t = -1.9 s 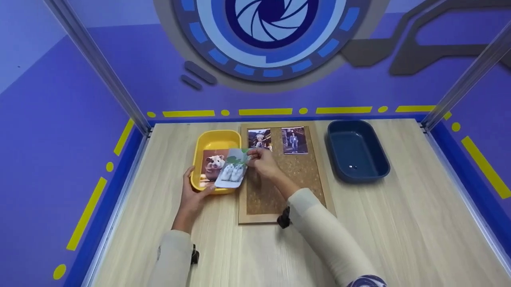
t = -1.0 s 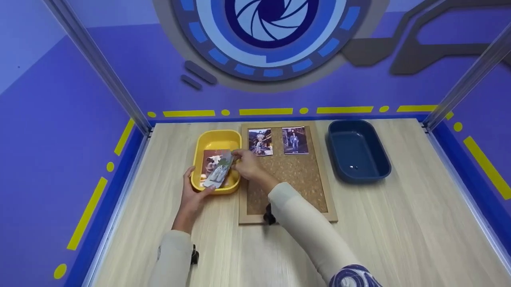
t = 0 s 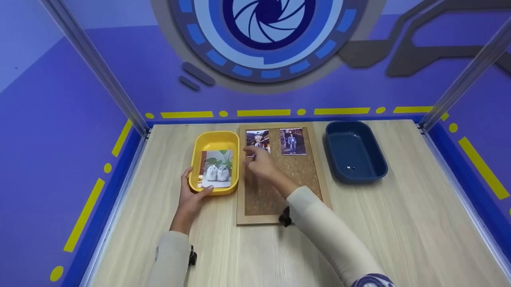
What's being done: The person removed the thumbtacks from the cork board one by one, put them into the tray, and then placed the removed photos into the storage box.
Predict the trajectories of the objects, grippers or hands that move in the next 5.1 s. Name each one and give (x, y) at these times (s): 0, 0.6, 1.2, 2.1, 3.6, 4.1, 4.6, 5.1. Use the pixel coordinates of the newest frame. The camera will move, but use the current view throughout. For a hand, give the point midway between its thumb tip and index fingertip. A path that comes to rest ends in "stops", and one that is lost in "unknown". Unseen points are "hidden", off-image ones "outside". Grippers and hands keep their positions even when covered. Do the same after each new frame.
left hand: (205, 179) (206, 179) (205, 179) (201, 185) (278, 175) (284, 163) (287, 161) (290, 158)
right hand: (247, 159) (300, 160) (310, 170) (309, 172) (308, 170) stops

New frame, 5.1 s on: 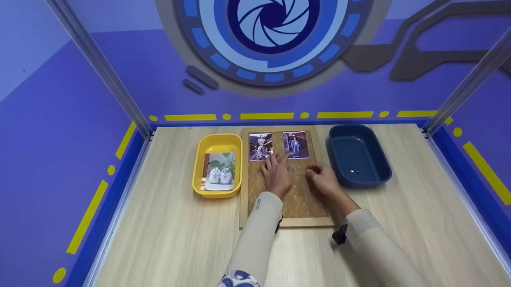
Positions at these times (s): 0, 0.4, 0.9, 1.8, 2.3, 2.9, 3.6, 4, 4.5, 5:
right hand: (310, 172) (309, 172) (308, 167) (306, 162) (306, 163) (306, 159) (303, 154) (300, 150) (299, 146) (298, 140)

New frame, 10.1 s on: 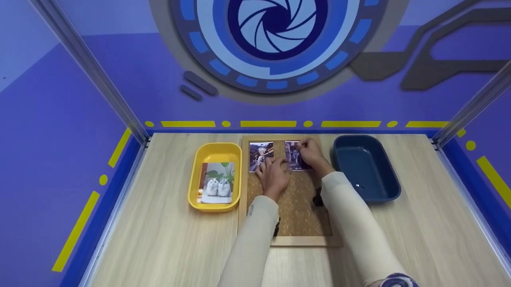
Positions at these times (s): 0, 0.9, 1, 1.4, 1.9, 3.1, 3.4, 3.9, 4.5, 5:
small metal thumbtack: (299, 144) (315, 149) (321, 149) (345, 152) (356, 171) hidden hidden hidden hidden (358, 180)
right hand: (301, 148) (318, 153) (323, 152) (347, 155) (360, 175) (352, 161) (341, 158) (324, 155) (313, 157) (311, 154)

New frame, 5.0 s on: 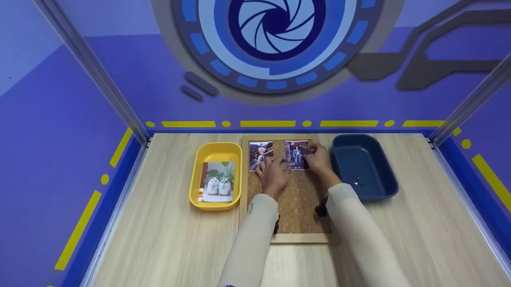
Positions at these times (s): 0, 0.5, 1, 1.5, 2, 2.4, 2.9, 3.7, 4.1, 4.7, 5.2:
photo of a person in blue: (298, 155) (298, 154) (298, 155) (298, 154) (298, 155) (298, 154) (298, 155) (298, 154) (299, 154) (299, 156) (288, 155)
left hand: (291, 165) (291, 166) (291, 166) (291, 166) (290, 168) (268, 171) (219, 185) (205, 188) stops
right hand: (310, 153) (311, 154) (310, 156) (310, 157) (310, 157) (309, 156) (310, 157) (310, 157) (310, 157) (310, 158) (299, 156)

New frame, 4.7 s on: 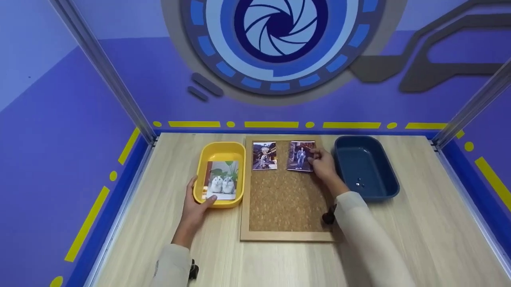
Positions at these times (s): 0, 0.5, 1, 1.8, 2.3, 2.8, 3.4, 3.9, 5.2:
photo of a person in blue: (301, 156) (290, 154) (276, 156) (261, 161) (247, 165) (235, 172) (230, 178) (227, 179) (226, 181)
right hand: (312, 158) (302, 157) (289, 160) (274, 164) (259, 167) (247, 173) (236, 175) (234, 175) (279, 166)

